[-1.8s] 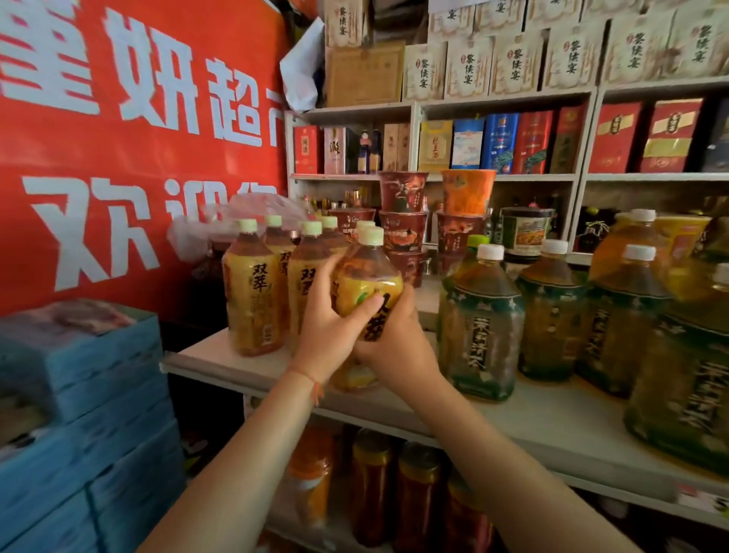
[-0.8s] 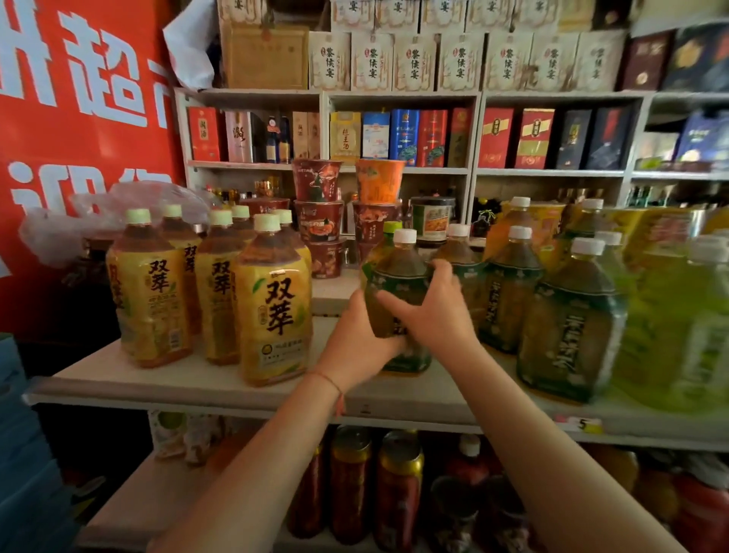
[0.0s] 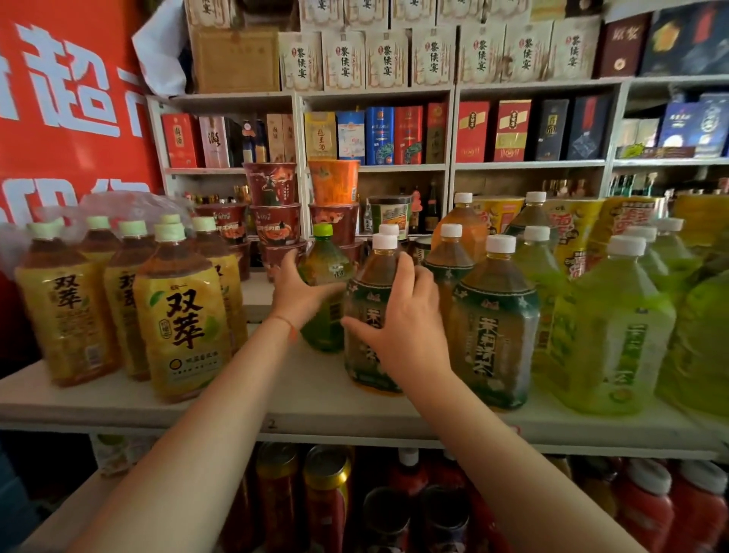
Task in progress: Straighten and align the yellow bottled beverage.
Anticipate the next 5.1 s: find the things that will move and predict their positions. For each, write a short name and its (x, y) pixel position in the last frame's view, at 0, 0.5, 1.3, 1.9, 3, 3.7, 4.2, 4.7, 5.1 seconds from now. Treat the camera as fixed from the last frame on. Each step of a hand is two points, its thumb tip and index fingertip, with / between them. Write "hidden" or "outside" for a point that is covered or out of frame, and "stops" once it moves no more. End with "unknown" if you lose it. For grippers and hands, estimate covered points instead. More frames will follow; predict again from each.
dark green jasmine tea bottle: (376, 317) (367, 315) (300, 265) stops
green tea bottle with green cap: (323, 291) (293, 284) (248, 316) (298, 322) (298, 326) (298, 326) (298, 326) (302, 323) (303, 307)
dark green jasmine tea bottle: (449, 271) (449, 271) (388, 287) (379, 290) (346, 262) stops
dark green jasmine tea bottle: (447, 286) (447, 286) (447, 286) (447, 286) (447, 286) (447, 286) (443, 292) (424, 286) (425, 262)
dark green jasmine tea bottle: (496, 325) (496, 325) (496, 325) (496, 325) (484, 320) (395, 306) (390, 307) stops
left hand: (347, 281)/(300, 251) (322, 275)/(266, 233) (277, 310)/(208, 256) (325, 317)/(266, 262) (534, 360)/(459, 288) (438, 323)/(357, 279) (414, 330)/(352, 265) (339, 308)/(250, 270) (340, 307)/(260, 252)
right hand: (345, 313)/(405, 247) (348, 310)/(404, 254) (312, 312)/(328, 292) (358, 283)/(409, 258) (487, 262)/(511, 227) (433, 343)/(435, 311) (428, 288)/(471, 262) (422, 271)/(445, 235) (317, 305)/(331, 270)

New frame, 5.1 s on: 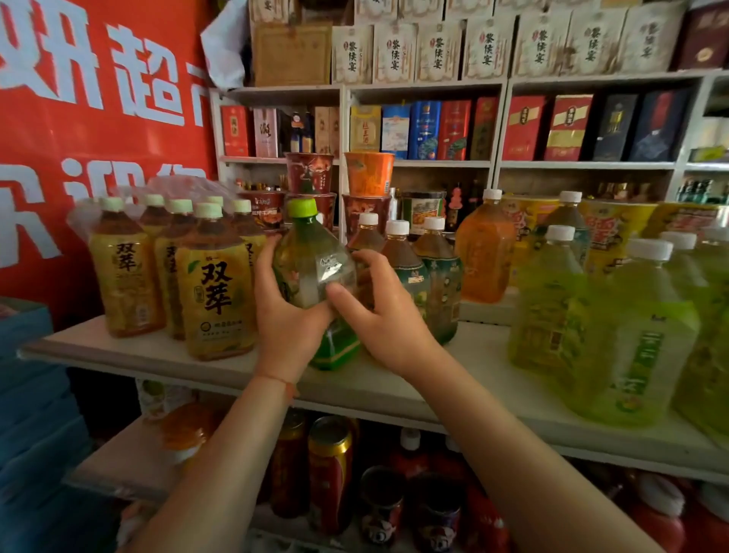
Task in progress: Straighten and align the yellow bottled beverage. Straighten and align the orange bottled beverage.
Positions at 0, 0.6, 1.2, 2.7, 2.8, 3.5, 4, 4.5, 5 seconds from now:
green tea bottle with green cap: (316, 285) (518, 307) (552, 323) (649, 323) (653, 329) (599, 329) (590, 330) stops
light green drink bottle: (630, 336) (629, 341) (616, 339) (477, 316) stops
light green drink bottle: (712, 359) (712, 359) (712, 359) outside outside outside (665, 335) (674, 326) (674, 326)
left hand: (349, 288)/(282, 232) (569, 309)/(489, 247) (612, 323)/(585, 281) (726, 335)/(598, 258) (728, 338)/(607, 264) (655, 340)/(567, 279) outside/(676, 306) outside outside
right hand: (326, 283)/(346, 254) (602, 279)/(613, 235) (643, 333)/(671, 262) outside outside outside (701, 258)/(696, 278) outside outside

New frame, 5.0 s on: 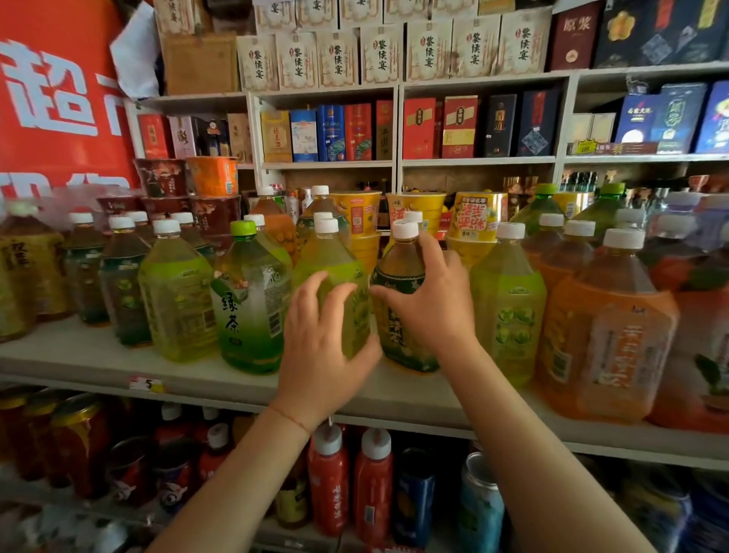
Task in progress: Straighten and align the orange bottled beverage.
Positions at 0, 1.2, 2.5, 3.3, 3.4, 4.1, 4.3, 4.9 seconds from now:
green tea bottle with green cap: (251, 302) (251, 302) (255, 298) (387, 292) (405, 299) (411, 295) (402, 294) (402, 296)
dark green jasmine tea bottle: (404, 299) (6, 275) (71, 292) stops
light green drink bottle: (330, 291) (330, 291) (329, 299) (296, 299) stops
light green drink bottle: (507, 308) (507, 308) (507, 308) (494, 308) (492, 312) (480, 309) (459, 293) (247, 302)
left hand: (375, 331)/(353, 290) (69, 300)/(15, 256) (286, 296)/(208, 265) (424, 297)/(353, 237) (446, 300)/(378, 248) (433, 288)/(372, 251) (411, 253)/(400, 253) (300, 314)/(195, 237)
right hand: (371, 286)/(415, 233) outside/(46, 211) (305, 303)/(354, 273) (471, 241)/(478, 218) (482, 253)/(517, 212) (450, 280)/(506, 212) (430, 256)/(482, 175) (214, 289)/(240, 207)

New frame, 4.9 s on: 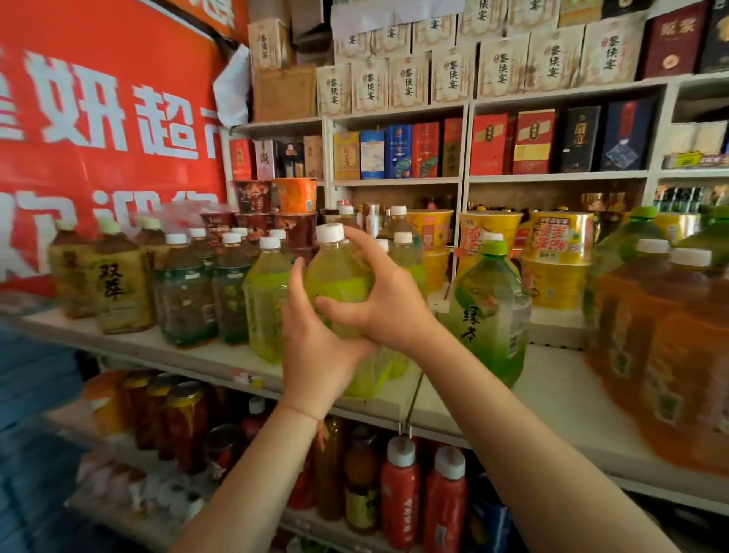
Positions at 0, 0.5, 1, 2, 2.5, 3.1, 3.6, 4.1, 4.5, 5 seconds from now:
green tea bottle with green cap: (490, 319) (490, 319) (490, 319) (600, 357) (606, 360) (604, 349) stops
light green drink bottle: (387, 314) (387, 314) (387, 314) (387, 314) (387, 314) (380, 310) (399, 321) (441, 330) (496, 339) (496, 339)
light green drink bottle: (342, 314) (321, 311) (307, 315) (329, 319) (329, 319) (306, 318) (324, 317) (366, 319) (415, 325) (415, 328)
left hand: (388, 328)/(303, 254) (354, 313)/(293, 263) (338, 309)/(292, 270) (622, 403)/(560, 335) (625, 404)/(583, 344) (346, 284)/(331, 251) (355, 307)/(326, 266) (392, 294)/(366, 269) (448, 298)/(412, 271) (446, 299)/(410, 271)
right hand: (319, 301)/(342, 230) (348, 273)/(347, 265) (366, 289)/(364, 278) (581, 248)/(590, 251) (594, 249)/(599, 261) (358, 302)/(387, 276) (386, 328)/(406, 266) (423, 242)/(450, 271) (469, 240)/(498, 264) (480, 232)/(496, 269)

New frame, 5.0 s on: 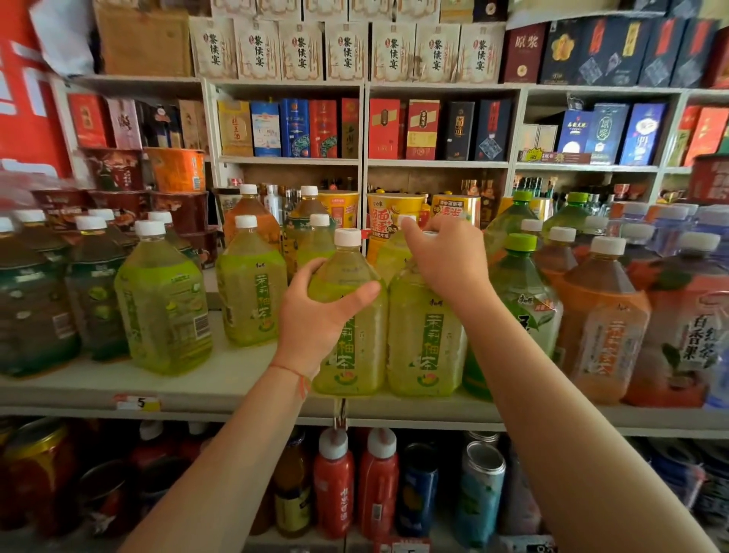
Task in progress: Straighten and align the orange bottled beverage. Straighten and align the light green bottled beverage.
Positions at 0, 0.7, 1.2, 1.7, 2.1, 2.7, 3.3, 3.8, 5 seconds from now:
light green drink bottle: (316, 249) (316, 249) (316, 249) (321, 248) (318, 254) (349, 263) (341, 238) stops
light green drink bottle: (426, 319) (409, 316) (408, 319) (411, 310) stops
light green drink bottle: (346, 316) (333, 313) (330, 315) (325, 308) stops
left hand: (380, 284)/(334, 256) (361, 284)/(324, 257) (334, 248)/(325, 258) (326, 231)/(323, 211) (336, 233)/(323, 220) (360, 230)/(332, 223) (323, 243)/(328, 250) (330, 360)/(311, 284) (143, 277)/(144, 277)
right hand: (404, 213)/(421, 250) (390, 211)/(410, 249) (394, 208)/(402, 246) (397, 223)/(406, 220) (387, 224)/(411, 227) (392, 224)/(400, 227) (300, 345)/(297, 239) (311, 345)/(301, 251) (140, 338)/(209, 279)

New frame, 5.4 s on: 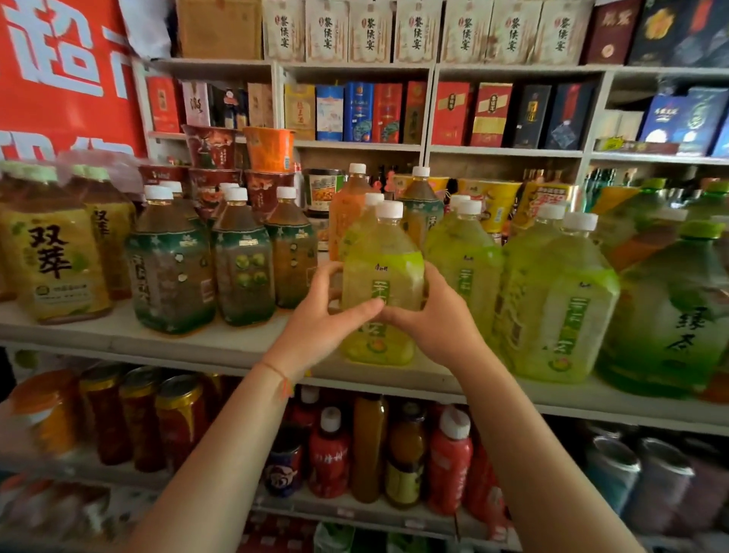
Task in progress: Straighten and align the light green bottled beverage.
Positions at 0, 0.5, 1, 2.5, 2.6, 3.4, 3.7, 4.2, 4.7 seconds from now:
light green drink bottle: (383, 287) (463, 297) (483, 296) hidden hidden (561, 291) stops
light green drink bottle: (360, 231) (360, 231) (360, 231) (469, 289) (512, 296) (592, 322) (642, 306) (628, 310) (604, 306)
left hand: (383, 299)/(352, 263) (465, 313)/(426, 265) (482, 307)/(443, 259) (469, 266)/(455, 248) (517, 276)/(487, 259) (599, 297)/(562, 280) (637, 280)/(603, 267) (615, 351)/(525, 279) (593, 351)/(507, 286)
right hand: (367, 307)/(403, 264) (462, 320)/(509, 280) (486, 320)/(523, 249) (530, 256)/(532, 292) (561, 283)/(576, 307) (612, 280)/(590, 302) (658, 288)/(633, 238) (644, 275)/(634, 241) (608, 277)/(618, 241)

